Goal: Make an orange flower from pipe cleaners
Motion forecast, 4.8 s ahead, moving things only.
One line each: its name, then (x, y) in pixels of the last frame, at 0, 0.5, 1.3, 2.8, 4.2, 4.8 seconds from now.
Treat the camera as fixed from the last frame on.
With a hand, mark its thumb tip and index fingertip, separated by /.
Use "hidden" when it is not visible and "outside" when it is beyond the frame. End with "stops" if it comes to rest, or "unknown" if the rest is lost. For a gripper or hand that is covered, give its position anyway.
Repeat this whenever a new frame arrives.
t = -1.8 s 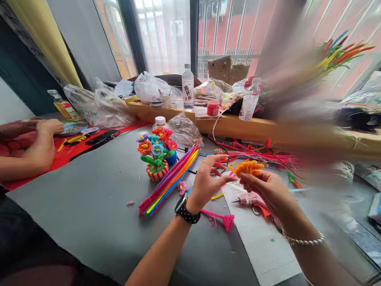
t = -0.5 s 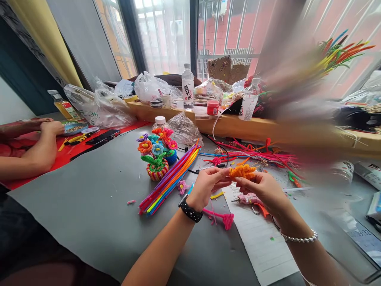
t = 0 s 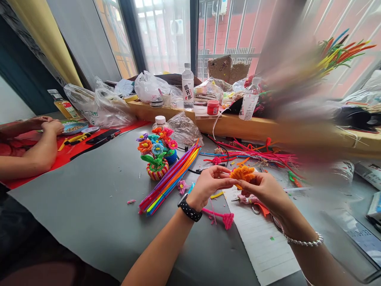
orange pipe cleaner flower: (242, 173) (240, 170) (233, 164) (231, 166) (235, 169) (238, 172)
left hand: (240, 183)/(231, 174) (239, 178)/(235, 178) (234, 172)/(234, 168) (239, 178)/(235, 160) (236, 176)/(240, 172) (237, 177)/(241, 179)
right hand: (234, 182)/(236, 186) (240, 180)/(240, 185) (238, 176)/(236, 174) (245, 179)/(241, 171) (250, 176)/(244, 171) (247, 181)/(244, 181)

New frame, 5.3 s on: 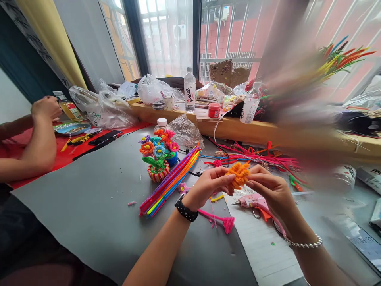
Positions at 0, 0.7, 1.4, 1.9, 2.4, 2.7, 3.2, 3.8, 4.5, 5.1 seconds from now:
orange pipe cleaner flower: (239, 174) (234, 168) (234, 173) (234, 174) (240, 171) (243, 169) (242, 174) (235, 170) (230, 167) (228, 167)
left hand: (237, 177)/(237, 179) (237, 176)/(235, 171) (236, 181)/(234, 176) (235, 181)/(234, 177) (228, 176)/(237, 167) (232, 178)/(233, 161) (234, 170)/(240, 176) (235, 176)/(236, 175) (233, 173)/(232, 168) (234, 173)/(234, 169)
right hand: (245, 184)/(243, 182) (246, 179)/(243, 171) (240, 180)/(238, 177) (240, 181)/(239, 180) (246, 172)/(243, 179) (249, 171)/(246, 171) (251, 175)/(247, 174) (247, 172)/(245, 172) (237, 180)/(235, 181) (238, 180)/(235, 179)

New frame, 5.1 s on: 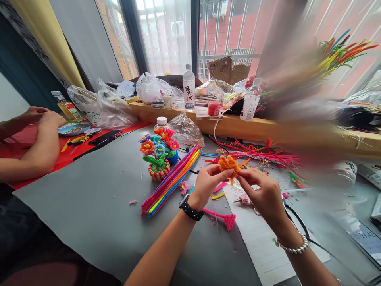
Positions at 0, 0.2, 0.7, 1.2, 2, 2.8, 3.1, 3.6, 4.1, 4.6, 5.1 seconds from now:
orange pipe cleaner flower: (229, 165) (228, 164) (238, 168) (238, 171) (238, 170) (239, 169) (239, 168) (242, 167) (236, 166) (234, 167) (222, 160)
left hand: (235, 171)/(235, 167) (235, 170)/(233, 166) (239, 178)/(234, 170) (232, 178)/(231, 173) (232, 176)/(228, 176) (233, 176)/(231, 176) (233, 176)/(230, 178) (234, 172)/(234, 168) (240, 177)/(238, 172) (239, 176)/(236, 170) (227, 167)/(224, 160)
right hand: (238, 177)/(236, 176) (239, 176)/(235, 174) (243, 172)/(238, 173) (241, 173)/(238, 175) (243, 173)/(238, 173) (245, 172)/(239, 172) (245, 171)/(239, 171) (246, 170)/(240, 169) (249, 170)/(246, 168) (246, 175)/(242, 170) (271, 180)/(267, 181)

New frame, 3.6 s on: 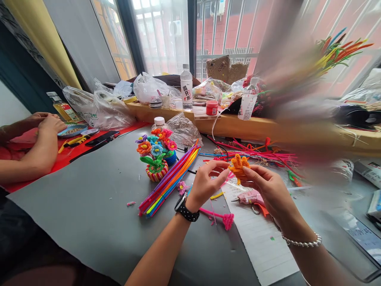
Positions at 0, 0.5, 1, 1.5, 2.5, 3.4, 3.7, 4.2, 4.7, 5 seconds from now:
orange pipe cleaner flower: (239, 166) (234, 166) (232, 166) (219, 160) (227, 163) (218, 160) (221, 161) (223, 162) (224, 165) (225, 164)
left hand: (232, 172)/(231, 168) (238, 176)/(236, 172) (236, 176)/(234, 170) (225, 167)/(222, 160) (231, 171)/(230, 166) (225, 168)/(220, 161) (228, 170)/(225, 162) (229, 167)/(228, 163) (231, 171)/(230, 166) (227, 167)/(228, 164)
right hand: (244, 169)/(238, 168) (247, 170)/(243, 168) (244, 174)/(239, 170) (269, 179)/(265, 180) (294, 235)/(285, 221) (224, 172)/(223, 178) (224, 175)/(225, 180) (236, 173)/(237, 177) (270, 155)/(269, 157) (252, 160)/(250, 159)

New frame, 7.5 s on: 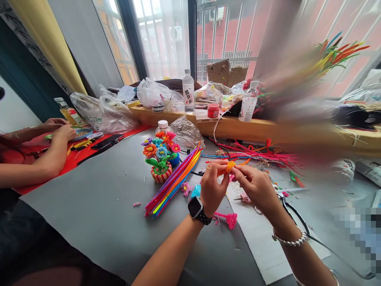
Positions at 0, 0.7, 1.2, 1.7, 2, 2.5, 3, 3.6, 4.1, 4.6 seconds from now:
orange pipe cleaner flower: (230, 167) (233, 167) (229, 166) (229, 170) (227, 172) (237, 184) (223, 165) (225, 169) (230, 184) (213, 164)
left hand: (231, 171)/(229, 171) (231, 172)/(235, 164) (231, 169)/(233, 164) (231, 171)/(234, 167) (229, 170)/(232, 166) (242, 186)/(240, 181) (219, 162)/(220, 160) (224, 168)/(224, 165) (230, 180)/(230, 178) (208, 162)/(207, 161)
right hand: (233, 170)/(228, 171) (235, 171)/(229, 176) (235, 174)/(232, 179) (238, 177)/(235, 185) (240, 179)/(236, 187) (260, 173)/(251, 175) (269, 189)/(258, 193) (329, 172)/(308, 165) (350, 155)/(341, 148) (317, 170)/(296, 161)

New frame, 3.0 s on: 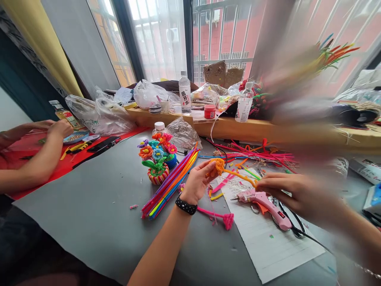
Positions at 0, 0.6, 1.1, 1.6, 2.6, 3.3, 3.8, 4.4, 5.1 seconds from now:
orange pipe cleaner flower: (219, 166) (221, 170) (226, 184) (209, 165) (209, 160) (225, 171) (229, 172) (233, 171) (229, 167)
left hand: (215, 163)/(216, 161) (220, 169)/(220, 166) (226, 181)/(227, 178) (205, 163)/(204, 162) (208, 158)/(205, 155) (226, 170)/(226, 161) (225, 170)/(223, 163) stops
right hand: (264, 188)/(254, 193) (320, 171)/(301, 164) (340, 154)/(332, 148) (308, 169)/(289, 161) (264, 195)/(265, 203) (239, 175)/(237, 176) (251, 169)/(250, 172) (235, 180)/(238, 187) (258, 160)/(254, 155)

